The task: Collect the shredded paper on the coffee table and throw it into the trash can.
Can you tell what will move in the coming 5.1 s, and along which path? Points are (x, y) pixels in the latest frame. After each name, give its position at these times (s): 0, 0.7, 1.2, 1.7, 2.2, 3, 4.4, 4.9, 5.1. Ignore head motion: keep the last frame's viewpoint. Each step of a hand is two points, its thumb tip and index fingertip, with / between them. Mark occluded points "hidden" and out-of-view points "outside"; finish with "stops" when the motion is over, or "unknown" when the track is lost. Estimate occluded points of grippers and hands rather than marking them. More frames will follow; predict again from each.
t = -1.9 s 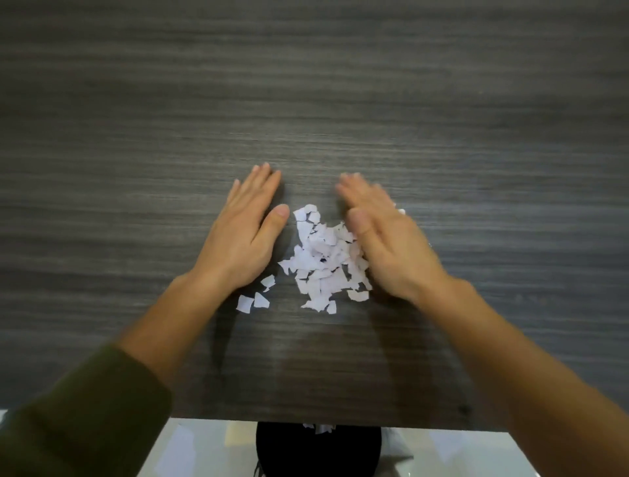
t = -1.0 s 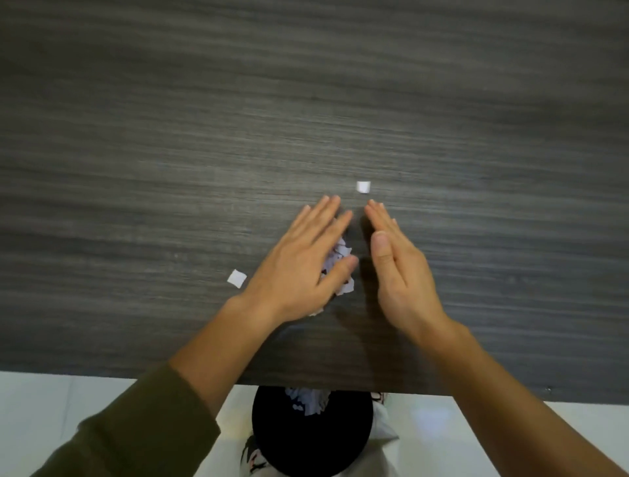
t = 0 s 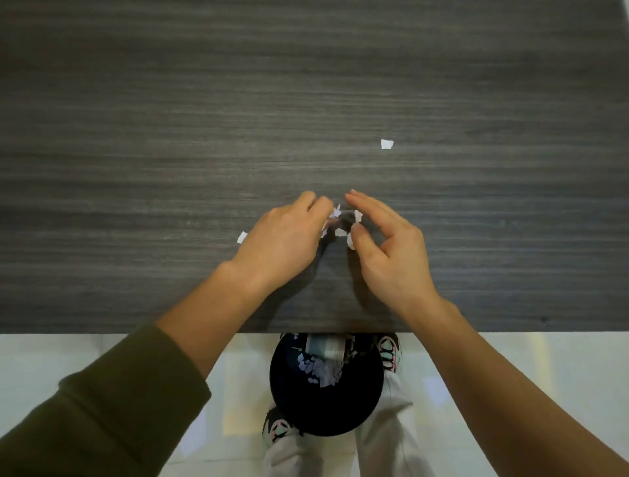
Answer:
pile of shredded white paper: (330, 216) (337, 343) (333, 343) (323, 370) stops
small bunch of white paper scraps: hidden (272, 264) (272, 264) (272, 264) (272, 264) (314, 231) (348, 241) (296, 198) (288, 204)
few small white paper scraps: hidden (350, 239) (350, 239) (350, 239) (350, 239) (350, 239) (350, 239) (350, 239) (316, 239)
left hand: (316, 225)/(318, 217) (327, 385)/(325, 368) (339, 364)/(329, 357) (331, 357)/(325, 350) (327, 379)/(327, 376) (347, 260)/(301, 197) (350, 242)/(357, 235) (296, 190)/(300, 184) (289, 195)/(293, 189)
right hand: (355, 226)/(344, 194) (351, 406)/(324, 369) (349, 379)/(338, 359) (348, 374)/(340, 352) (350, 383)/(341, 362) (364, 254)/(356, 226) (390, 225)/(385, 203) (319, 243)/(330, 215) (299, 246)/(313, 215)

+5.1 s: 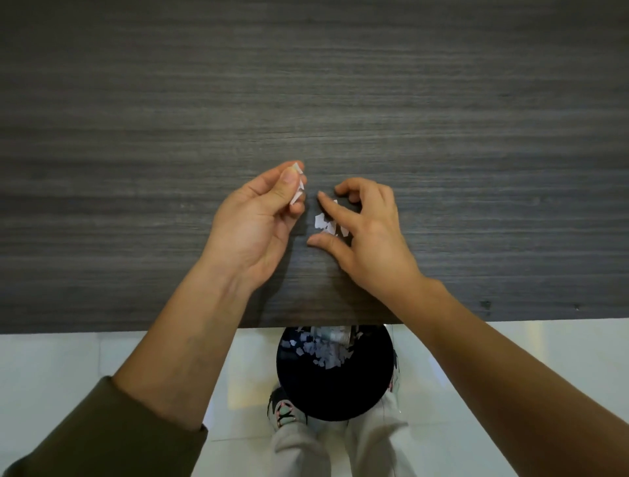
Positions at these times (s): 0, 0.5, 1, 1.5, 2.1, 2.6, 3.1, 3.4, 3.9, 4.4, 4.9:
small bunch of white paper scraps: (298, 184) (299, 226) (326, 354) (322, 368) hidden hidden hidden hidden hidden hidden hidden
few small white paper scraps: (327, 223) (332, 224) (348, 238) (348, 238) (348, 238) (348, 238) (363, 227) hidden hidden hidden hidden
left hand: (299, 173)/(303, 166) (300, 216)/(307, 210) (330, 351)/(342, 340) (322, 366)/(323, 360) (331, 364)/(325, 363) (351, 367)/(357, 347) (397, 277)/(348, 202) (415, 278)/(378, 205) (383, 323)/(370, 256) (353, 318)/(369, 312) (326, 372)/(324, 372)
right hand: (309, 232)/(324, 196) (334, 206)/(332, 213) (345, 338)/(348, 358) (336, 361)/(335, 359) (340, 357)/(341, 349) (375, 350)/(372, 349) (412, 245)/(401, 215) (420, 248)/(403, 224) (404, 269)/(385, 251) (426, 334)/(406, 324) (363, 354)/(351, 337)

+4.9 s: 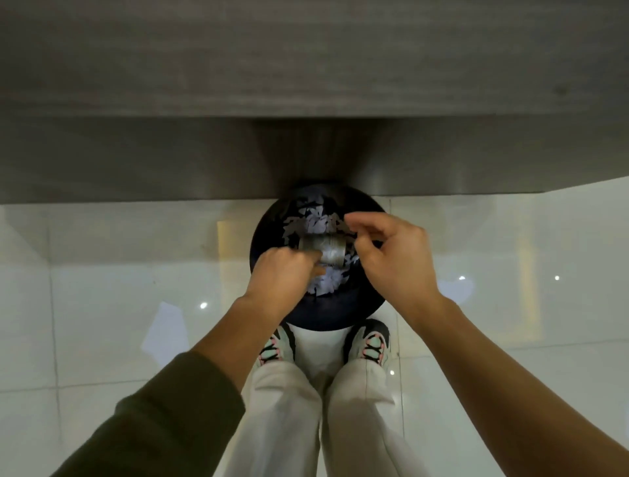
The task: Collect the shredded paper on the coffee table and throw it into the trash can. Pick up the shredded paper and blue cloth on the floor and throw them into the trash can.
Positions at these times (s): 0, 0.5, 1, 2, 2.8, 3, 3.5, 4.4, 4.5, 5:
black round trash can: (321, 256) (321, 256) (321, 256) (321, 256) (324, 255) (331, 264) (405, 293) hidden hidden hidden
left hand: (314, 275)/(311, 274) (309, 275)/(318, 259) outside (324, 237)/(319, 246) (256, 261)/(252, 270) (255, 271)/(254, 286) (239, 288)/(243, 323) unknown
right hand: (362, 231)/(345, 212) (351, 256)/(335, 237) (349, 239)/(318, 213) (353, 225)/(346, 208) (354, 258)/(343, 245) (358, 260)/(347, 245) (377, 291)/(358, 251) unknown

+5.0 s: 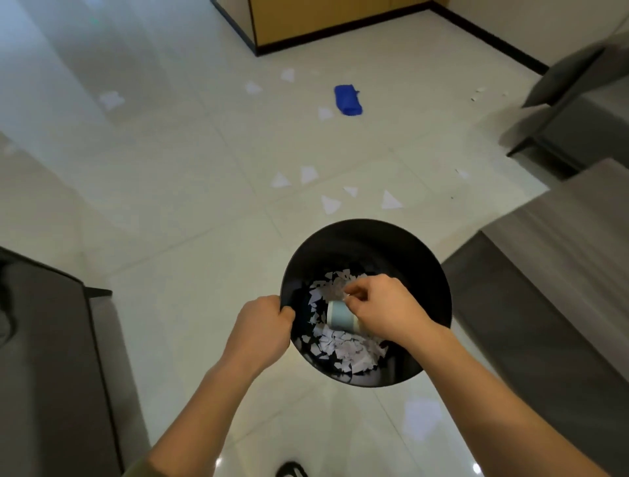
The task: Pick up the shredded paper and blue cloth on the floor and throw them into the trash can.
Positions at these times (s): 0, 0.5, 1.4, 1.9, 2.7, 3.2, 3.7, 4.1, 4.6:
black round trash can: (366, 303) (264, 164) (118, 17) outside outside outside outside (108, 22) (135, 60)
left hand: (282, 308)/(282, 328) (198, 170)/(201, 179) (68, 24)/(68, 27) outside outside outside outside (99, 1)/(93, 1) (124, 42)/(121, 43)
right hand: (348, 294)/(340, 286) (243, 141)/(238, 143) (99, 9)/(100, 16) outside outside outside outside outside/(91, 1) (105, 42)/(111, 44)

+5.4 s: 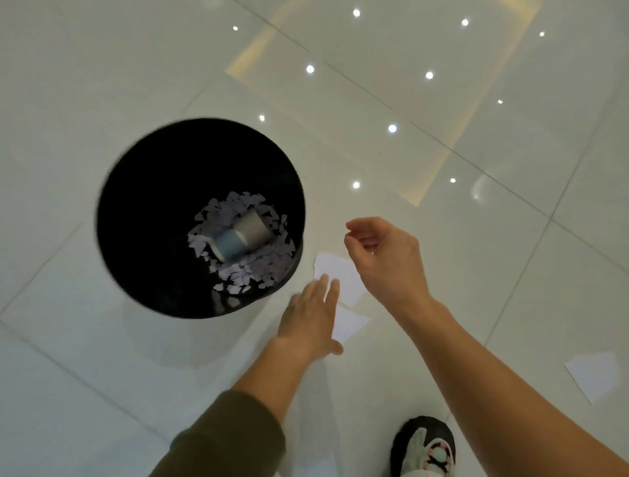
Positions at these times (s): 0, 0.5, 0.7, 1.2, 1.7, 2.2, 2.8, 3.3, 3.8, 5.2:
black round trash can: (200, 218) (200, 218) (200, 218) (200, 218) (200, 218) (245, 206) outside outside outside outside
pair of white paper pieces: (343, 293) (347, 303) (339, 307) (356, 263) (212, 216) stops
white paper piece: (594, 375) (594, 375) (594, 375) (594, 375) (594, 375) (594, 375) (594, 375) (594, 375) (594, 375) outside
left hand: (343, 338)/(335, 269) (322, 335)/(332, 298) (332, 322)/(329, 304) (344, 252)/(349, 242) (95, 194)/(58, 172) (136, 258)/(156, 281) (581, 229)/(591, 265) outside outside outside
right hand: (349, 235)/(344, 224) (380, 257)/(372, 243) (384, 255)/(376, 241) (343, 148)/(325, 120) (222, 212)/(205, 186) (277, 187)/(251, 166) outside outside outside outside

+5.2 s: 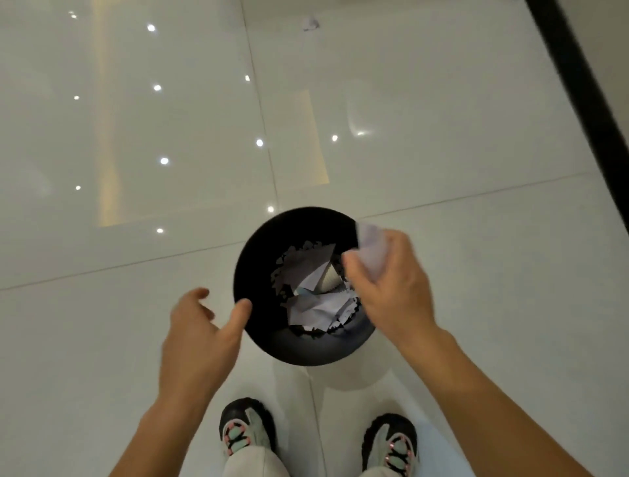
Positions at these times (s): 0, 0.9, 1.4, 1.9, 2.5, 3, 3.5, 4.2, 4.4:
black round trash can: (310, 286) (7, 198) outside outside outside outside outside stops
left hand: (247, 297)/(208, 287) outside outside outside outside outside outside outside outside
right hand: (345, 251)/(370, 238) outside unknown

